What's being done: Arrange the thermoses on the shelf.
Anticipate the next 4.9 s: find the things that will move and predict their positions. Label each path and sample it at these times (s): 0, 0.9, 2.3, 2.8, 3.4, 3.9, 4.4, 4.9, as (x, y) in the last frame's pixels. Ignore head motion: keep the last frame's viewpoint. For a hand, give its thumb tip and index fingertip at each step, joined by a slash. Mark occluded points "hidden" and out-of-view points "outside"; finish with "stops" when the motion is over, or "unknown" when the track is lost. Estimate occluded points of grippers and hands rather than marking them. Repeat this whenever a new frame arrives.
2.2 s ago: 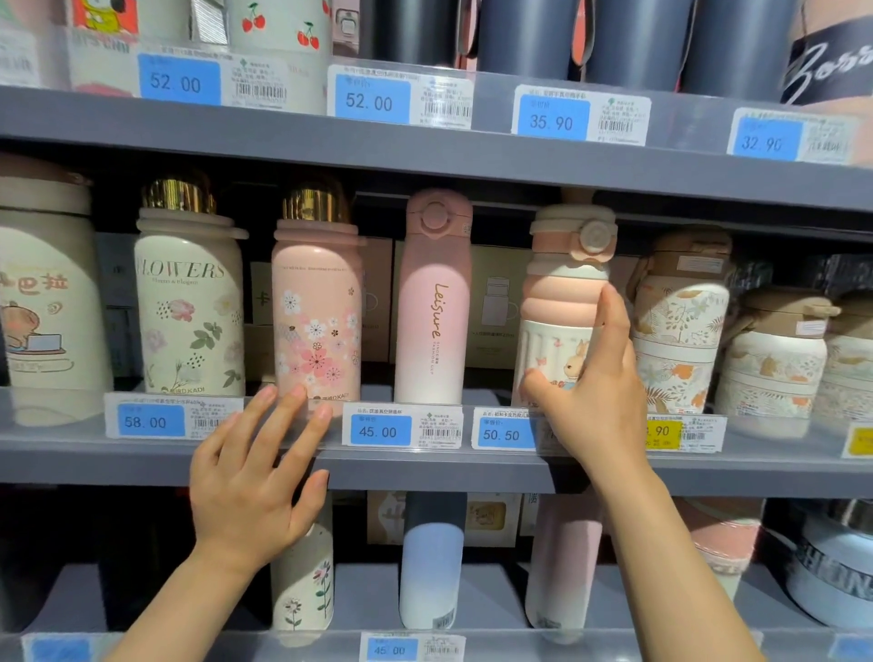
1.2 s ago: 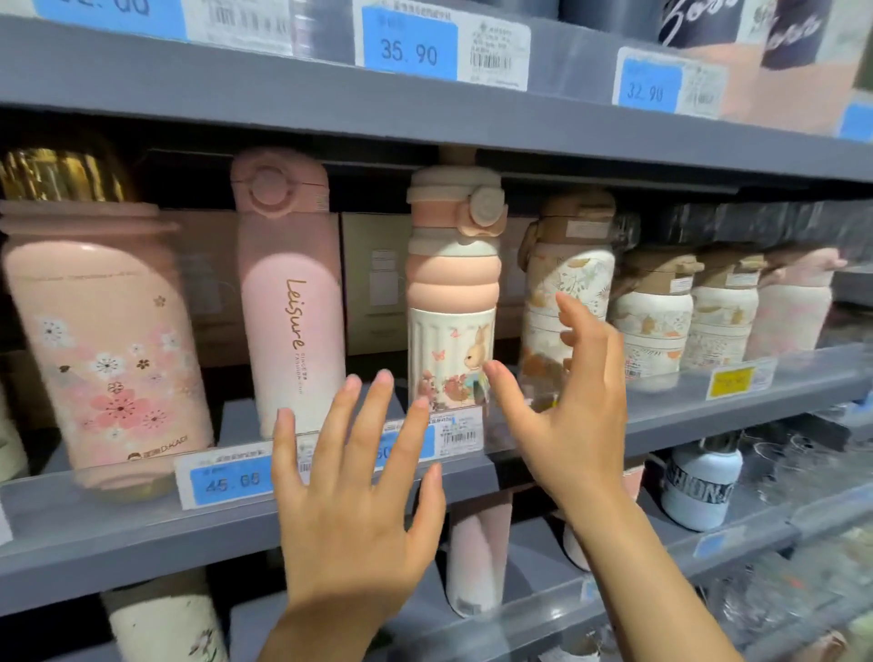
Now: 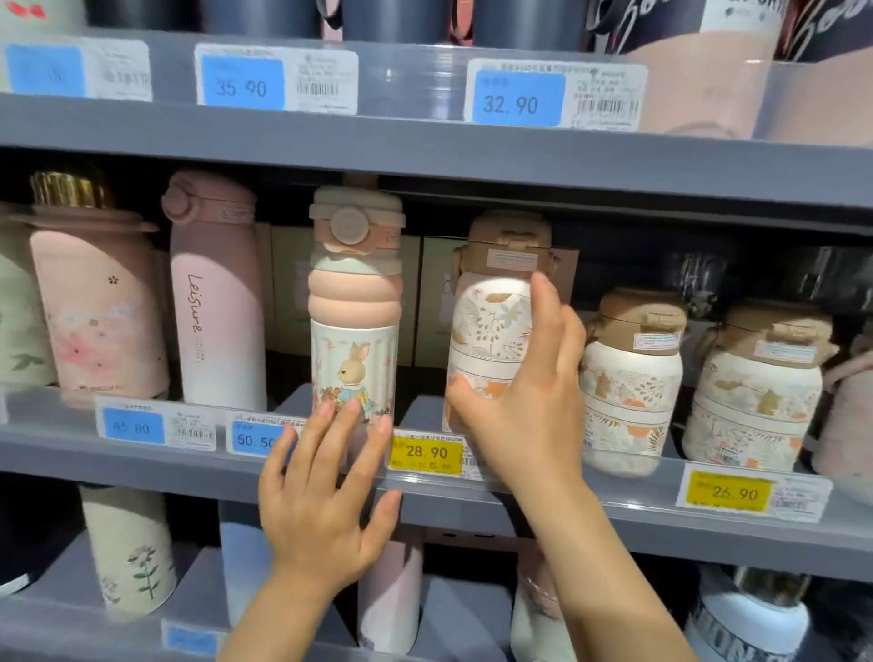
right hand: (454, 380)/(531, 274) (442, 379)/(545, 281) (442, 379)/(550, 282) (448, 380)/(549, 285) (452, 379)/(534, 285) (443, 377)/(534, 289) (587, 391)/(692, 315) (580, 389)/(711, 302)

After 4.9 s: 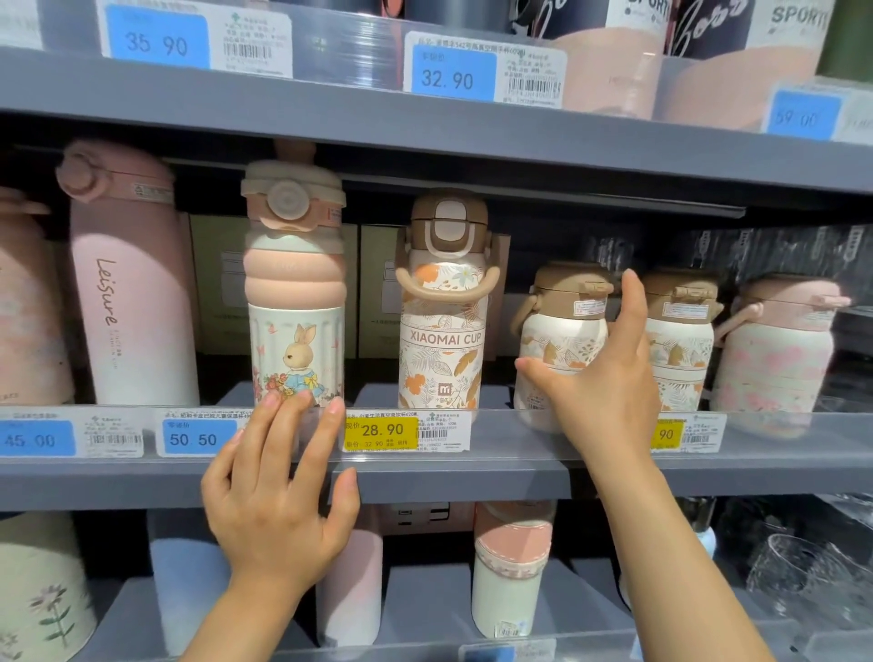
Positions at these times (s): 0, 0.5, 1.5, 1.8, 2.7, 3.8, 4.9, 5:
short leaf-print thermos with brown lid: (675, 348) (675, 348) (675, 348) (675, 348) (675, 348) (656, 348) (672, 346) (667, 347)
left hand: (340, 449)/(328, 392) (339, 447)/(329, 391) (341, 449)/(329, 393) (340, 449)/(327, 392) (342, 450)/(330, 392) (564, 450)/(556, 391) stops
right hand: (522, 358)/(627, 270) (507, 365)/(606, 270) (526, 370)/(618, 268) (528, 371)/(615, 265) (535, 376)/(610, 269) (632, 363)/(710, 279) (652, 380)/(736, 272) (638, 378)/(733, 277)

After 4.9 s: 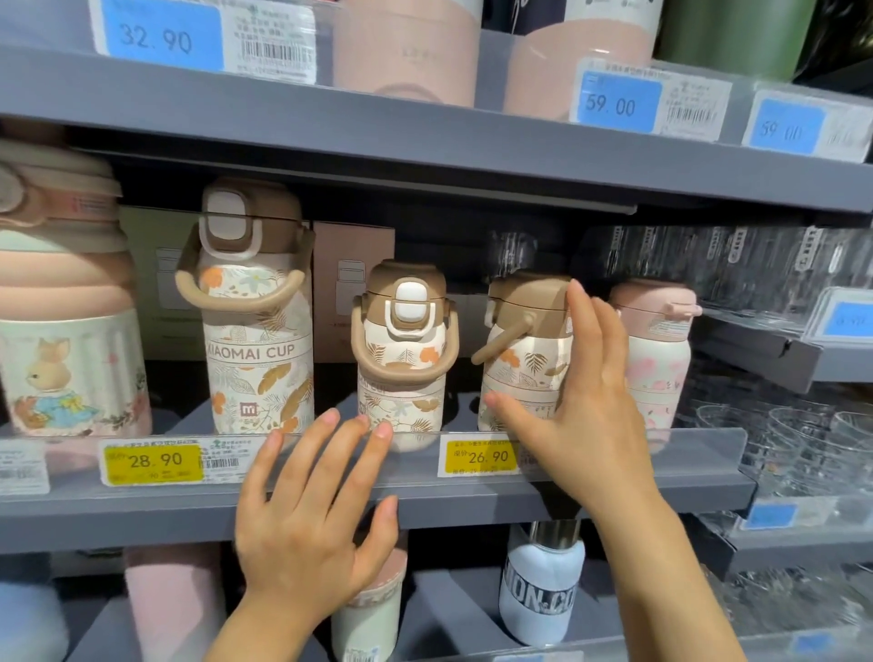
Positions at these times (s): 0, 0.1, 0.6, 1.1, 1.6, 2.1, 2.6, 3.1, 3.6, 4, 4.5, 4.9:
short pink floral thermos with handle: (653, 362) (653, 362) (653, 362) (653, 362) (653, 362) (653, 362) (653, 362) (631, 364) (638, 363) (642, 364) stops
left hand: (382, 477)/(377, 415) (382, 478)/(377, 415) (382, 477)/(377, 416) (383, 476)/(379, 415) (382, 479)/(378, 415) (382, 478)/(378, 417) (383, 475)/(378, 413) (448, 481)/(441, 416) (473, 472)/(468, 413) stops
right hand: (489, 395)/(570, 278) (480, 392)/(571, 283) (478, 390)/(565, 284) (478, 388)/(574, 284) (513, 391)/(580, 280) (498, 387)/(571, 283) (488, 384)/(561, 279) (592, 382)/(679, 296) (597, 387)/(703, 290) (619, 386)/(715, 286) (615, 390)/(700, 293) (629, 393)/(712, 290)

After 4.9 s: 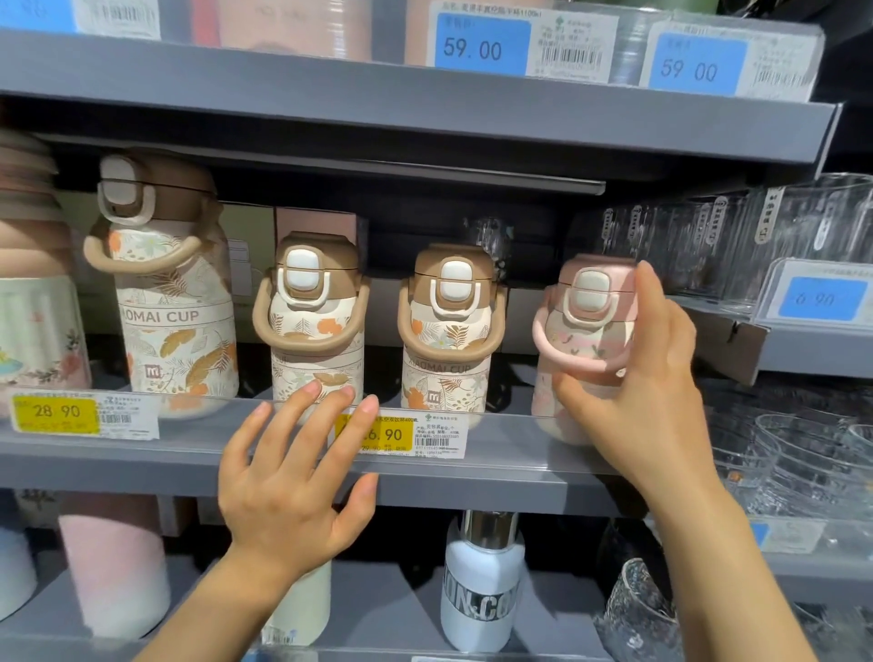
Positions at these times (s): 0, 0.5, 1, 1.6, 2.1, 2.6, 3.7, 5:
short leaf-print thermos with brown lid: (449, 332) (449, 332) (449, 332) (449, 332) (453, 329) (452, 331) (406, 327) hidden
left hand: (366, 449)/(368, 387) (366, 450)/(368, 386) (364, 448)/(365, 387) (367, 448)/(365, 387) (368, 448)/(366, 387) (343, 456)/(338, 384) (173, 441)/(157, 377) outside
right hand: (557, 380)/(641, 263) (565, 381)/(645, 262) (543, 371)/(634, 267) (384, 346)/(449, 234) (407, 351)/(448, 247) (399, 350)/(449, 248) (271, 346)/(298, 241) outside

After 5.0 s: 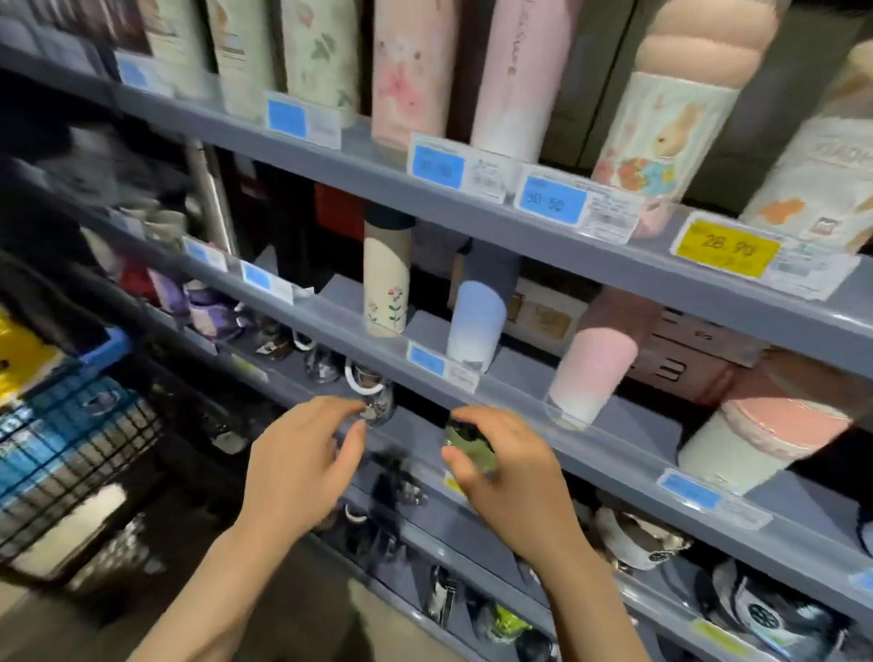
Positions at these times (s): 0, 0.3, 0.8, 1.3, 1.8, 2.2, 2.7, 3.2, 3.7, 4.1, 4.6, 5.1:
stainless steel thermos with red sticker: (210, 195) (210, 195) (210, 195) (210, 195) (210, 195) (226, 192) (221, 193) (227, 197) (232, 202) (232, 194) (248, 208) (252, 210)
left hand: (360, 422)/(361, 412) (206, 339)/(221, 343) (158, 287)/(176, 294) (201, 248)/(197, 227) (195, 226)/(196, 208) (236, 216)/(208, 180) (229, 210)/(197, 173) (230, 225)/(189, 171) (175, 246)/(181, 222) (185, 261)/(191, 239) stops
right hand: (448, 445)/(450, 416) (303, 362)/(302, 351) (213, 289)/(224, 264) (237, 295)/(247, 261) (237, 294)/(243, 255) (230, 295)/(246, 258) (225, 289)/(249, 257) (223, 287)/(248, 257) (210, 267)/(243, 248) (173, 185)/(234, 178) (210, 203)/(241, 203) (209, 220)/(257, 200)

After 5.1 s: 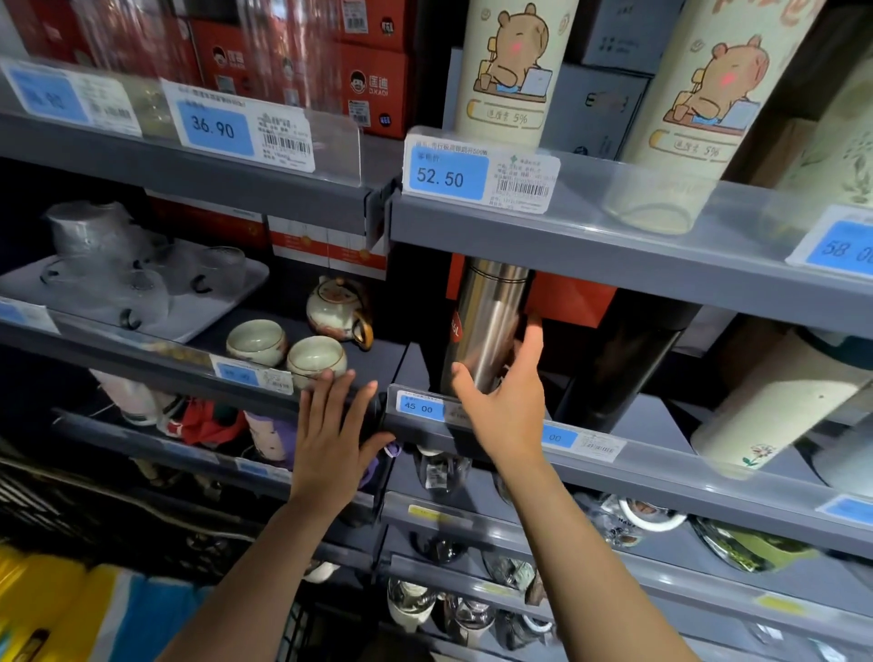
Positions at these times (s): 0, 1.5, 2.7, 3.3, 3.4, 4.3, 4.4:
stainless steel thermos with red sticker: (484, 328) (480, 326) (465, 322) stops
left hand: (388, 418)/(365, 380) (388, 419)/(364, 379) (389, 421)/(365, 381) (389, 421)/(366, 385) (390, 421)/(366, 384) (497, 424)/(502, 387) (509, 421)/(511, 388)
right hand: (452, 363)/(520, 319) (444, 371)/(512, 318) (429, 357)/(484, 334) (478, 402)/(511, 356) (518, 432)/(537, 404) (590, 461)/(594, 432) (600, 460)/(604, 434)

